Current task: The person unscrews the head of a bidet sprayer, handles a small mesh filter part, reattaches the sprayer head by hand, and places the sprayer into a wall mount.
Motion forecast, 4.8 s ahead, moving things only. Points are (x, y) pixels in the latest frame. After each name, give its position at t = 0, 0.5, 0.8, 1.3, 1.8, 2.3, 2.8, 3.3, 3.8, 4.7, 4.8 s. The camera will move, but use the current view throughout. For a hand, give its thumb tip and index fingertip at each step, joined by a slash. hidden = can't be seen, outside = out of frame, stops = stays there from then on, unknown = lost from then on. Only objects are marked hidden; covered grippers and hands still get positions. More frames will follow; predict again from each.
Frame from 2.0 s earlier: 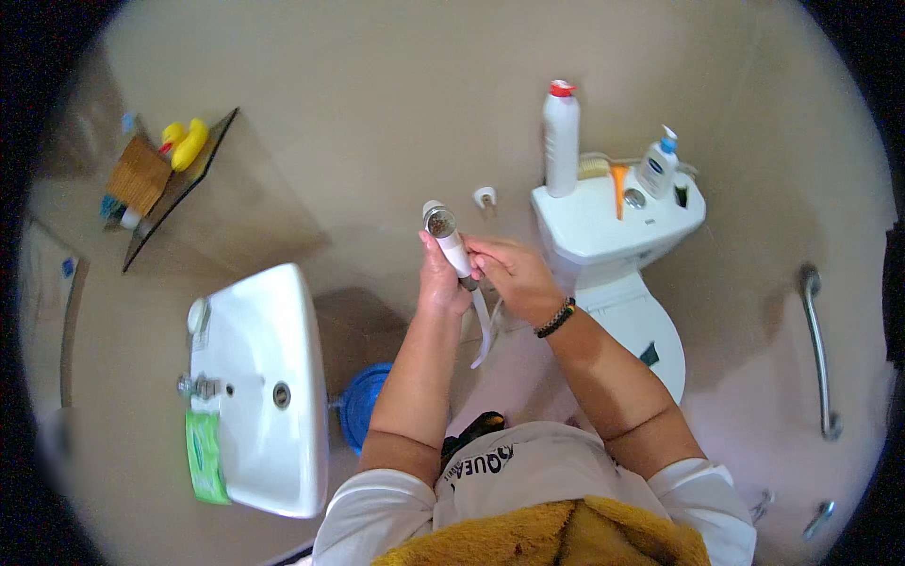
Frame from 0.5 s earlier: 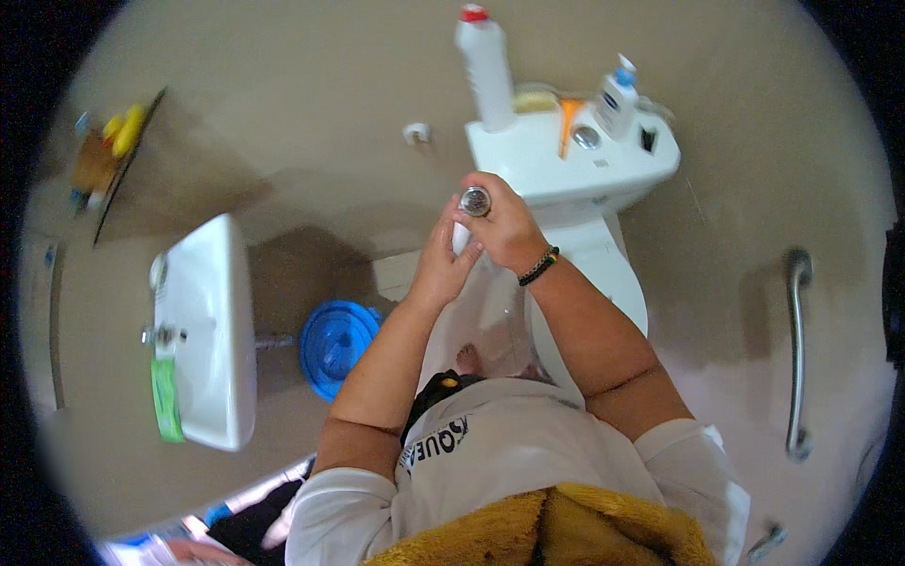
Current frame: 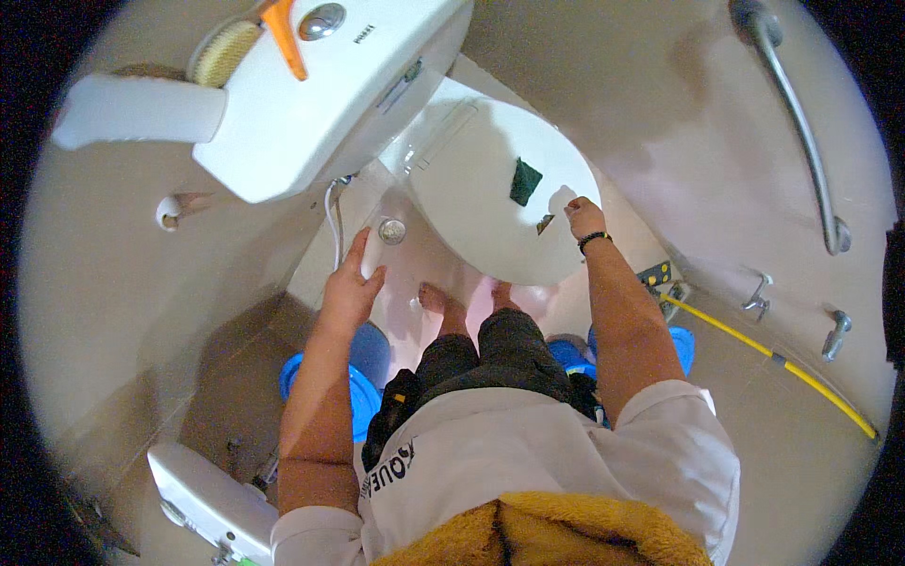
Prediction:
white bidet sprayer with chrome head: (375, 248) (376, 248) (360, 227) (347, 158) (373, 136) (381, 132) (379, 142) (375, 151) (363, 153) (362, 163) (362, 163)
small gray metallic piece: (544, 224) (538, 220) (545, 212) (503, 126) (418, 123) (410, 104) (400, 128) (390, 138) hidden hidden hidden
left hand: (381, 274)/(364, 232) (384, 270)/(363, 232) (370, 257)/(344, 209) (336, 200)/(343, 141) (344, 169)/(379, 120) (345, 169)/(385, 129) (341, 173)/(380, 120) (334, 182)/(380, 140) (327, 179)/(375, 139) (324, 186)/(373, 149) (323, 187)/(373, 151)
right hand: (563, 206)/(571, 204) (535, 221)/(538, 229) (539, 215)/(536, 217) (510, 136)/(511, 116) (428, 129)/(433, 130) (426, 107)/(428, 112) (416, 137)/(421, 136) (407, 153)/(414, 149) (386, 161)/(399, 153) (387, 172)/(397, 171) (385, 172)/(397, 172)

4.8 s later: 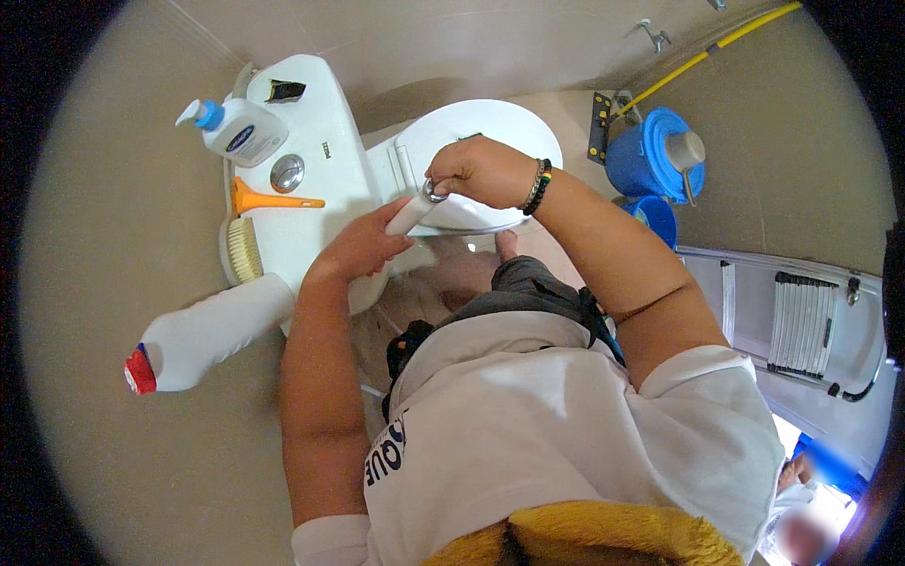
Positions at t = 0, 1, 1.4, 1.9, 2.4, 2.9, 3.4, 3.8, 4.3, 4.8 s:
white bidet sprayer with chrome head: (413, 211) (422, 211) (423, 211) (414, 197) (415, 194) (397, 208) (395, 208) (375, 199) (347, 220) (357, 315)
small gray metallic piece: hidden hidden hidden (461, 147) (459, 155) (436, 167) (422, 167) (434, 172) (462, 142) (505, 171)
left hand: (409, 244)/(407, 202) (415, 248)/(418, 202) (414, 249)/(417, 205) (412, 236)/(403, 188) (412, 234)/(400, 188) (401, 246)/(393, 195) (400, 246)/(393, 197) (378, 242)/(378, 202) (366, 251)/(346, 211) (383, 324)/(369, 302)
right hand: (440, 188)/(443, 183) (449, 192)/(450, 184) (447, 190)/(452, 187) (459, 152)/(467, 154) (464, 158)/(468, 161) (444, 163)/(442, 164) (426, 170)/(429, 170) (440, 172)/(444, 178) (466, 145)/(467, 149) (511, 168)/(514, 165)

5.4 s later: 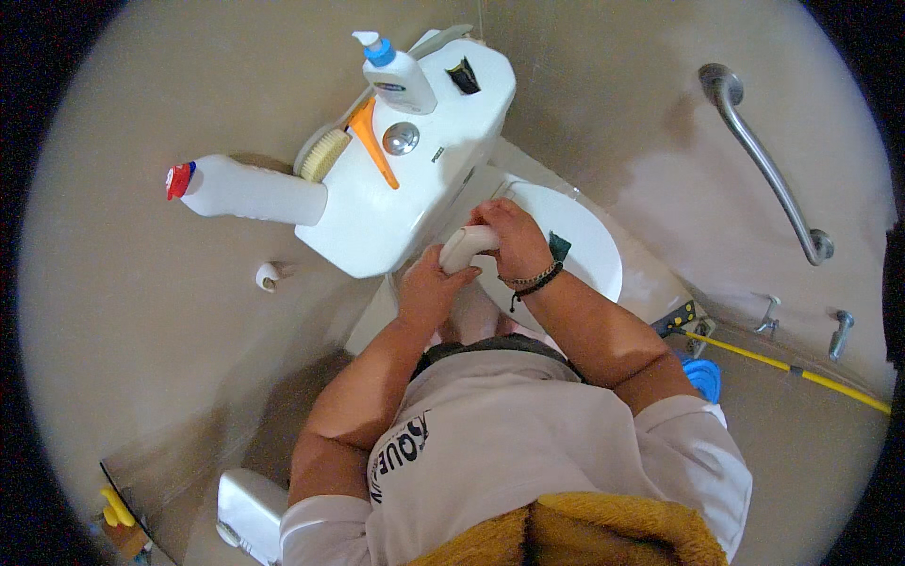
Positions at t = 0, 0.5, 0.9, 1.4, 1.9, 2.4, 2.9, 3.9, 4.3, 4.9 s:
white bidet sprayer with chrome head: (462, 245) (506, 223) (509, 203) (516, 186) (491, 220) (326, 321) (269, 341) (302, 364) (308, 376) (314, 354)
left hand: (474, 271)/(447, 256) (504, 261)/(505, 253) (505, 239)/(505, 234) (510, 221)/(514, 213) (489, 251)/(487, 227) (341, 319)/(318, 304) (281, 337)/(256, 331) (315, 358)/(294, 345) stops
right hand: (479, 219)/(482, 215) (543, 163)/(535, 178) (553, 146)/(542, 160) (547, 149)/(546, 160) (522, 179)/(523, 187) (534, 193)/(534, 196) (603, 257)/(606, 257) (548, 275)/(563, 277) (549, 276)/(559, 279) (546, 285)/(548, 287)

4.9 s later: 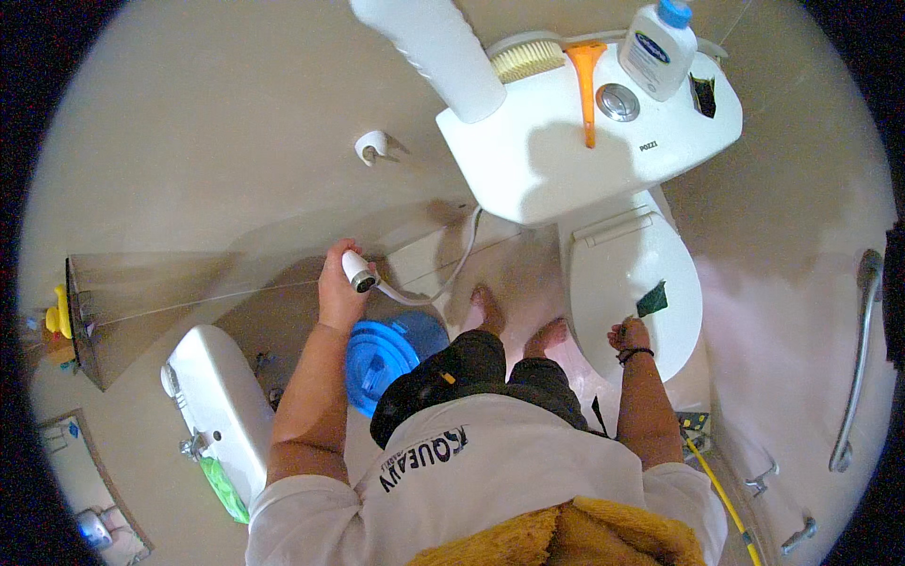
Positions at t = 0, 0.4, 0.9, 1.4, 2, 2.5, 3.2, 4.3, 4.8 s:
white bidet sprayer with chrome head: (356, 267) (288, 242) (230, 215) (224, 214) (260, 215) (322, 212) stops
small gray metallic piece: (622, 323) (445, 247) (369, 178) (362, 177) (359, 178) (359, 176) hidden (360, 175) (360, 176)
left hand: (359, 276)/(339, 255) (305, 239)/(284, 213) (243, 211)/(229, 187) (238, 212)/(226, 188) (273, 216)/(262, 187) (335, 210)/(328, 189) stops
right hand: (605, 321)/(605, 324) (455, 262)/(456, 250) (378, 187)/(379, 180) (373, 186)/(370, 182) (364, 182)/(368, 187) stops

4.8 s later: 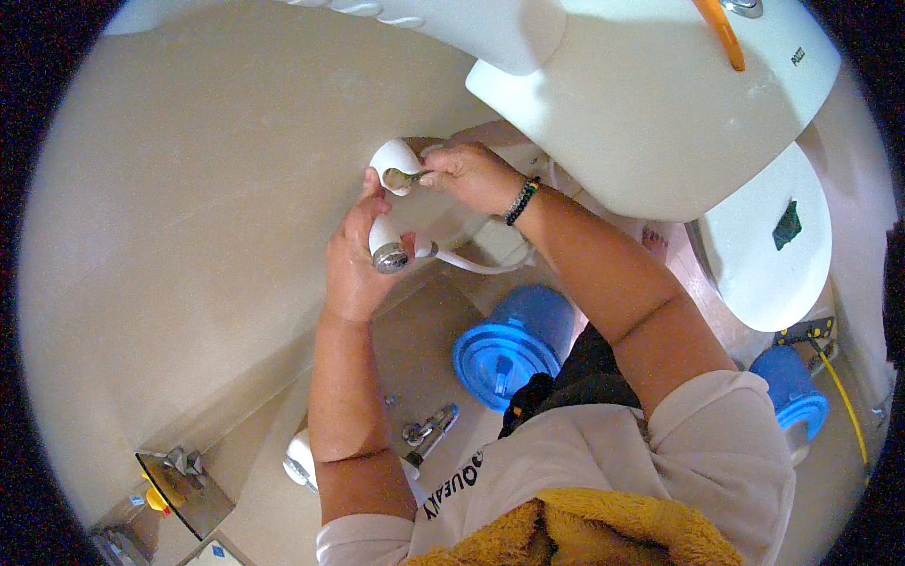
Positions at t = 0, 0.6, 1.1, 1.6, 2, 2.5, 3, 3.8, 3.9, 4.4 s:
white bidet sprayer with chrome head: (386, 241) (385, 240) (390, 237) (391, 241) (395, 238) (391, 241) (394, 238) (397, 237) (398, 235) (410, 233)
left hand: (407, 237)/(385, 210) (408, 236)/(384, 210) (404, 237)/(384, 206) (408, 239)/(385, 210) (411, 237)/(388, 206) (407, 239)/(387, 210) (411, 240)/(386, 179) (409, 237)/(392, 196) (405, 236)/(391, 196) (410, 236)/(400, 189)
right hand: (421, 180)/(433, 176) (416, 171)/(426, 171) (424, 177)/(427, 176) (427, 184)/(437, 197) (425, 180)/(434, 191) (423, 182)/(433, 188) (438, 184)/(444, 180) (430, 181)/(443, 180) (427, 181)/(441, 179) (440, 186)/(449, 181)

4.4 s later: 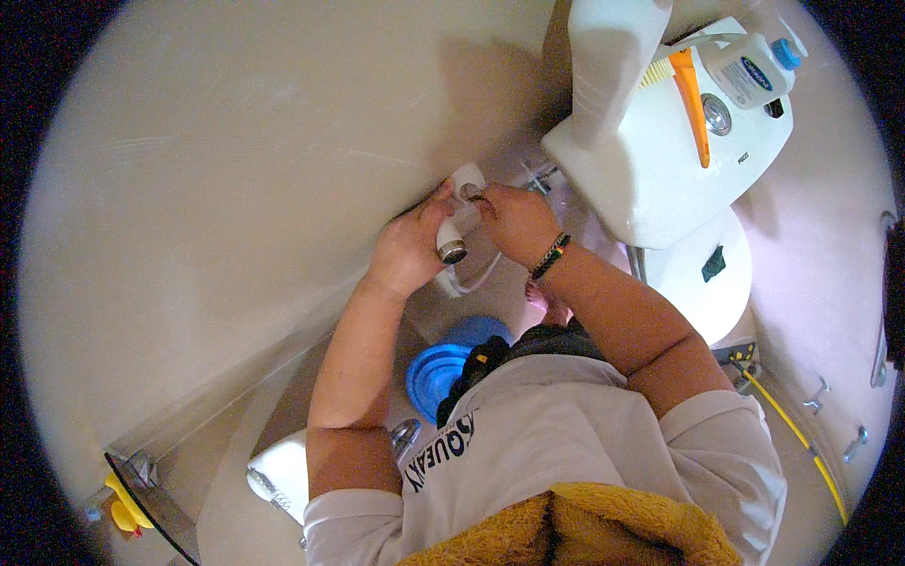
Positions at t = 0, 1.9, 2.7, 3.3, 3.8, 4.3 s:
white bidet sprayer with chrome head: (450, 239) (436, 241) stops
small gray metallic piece: (477, 198) (459, 203) (450, 197) (450, 199) stops
left hand: (448, 242)/(448, 201) (451, 246)/(437, 204) (441, 247)/(436, 190) (445, 243)/(435, 212) (446, 242)/(434, 215) (445, 243)/(437, 194)
right hand: (483, 205)/(486, 203) (467, 209)/(462, 210) (457, 196)/(460, 198) (461, 194)/(456, 196) stops

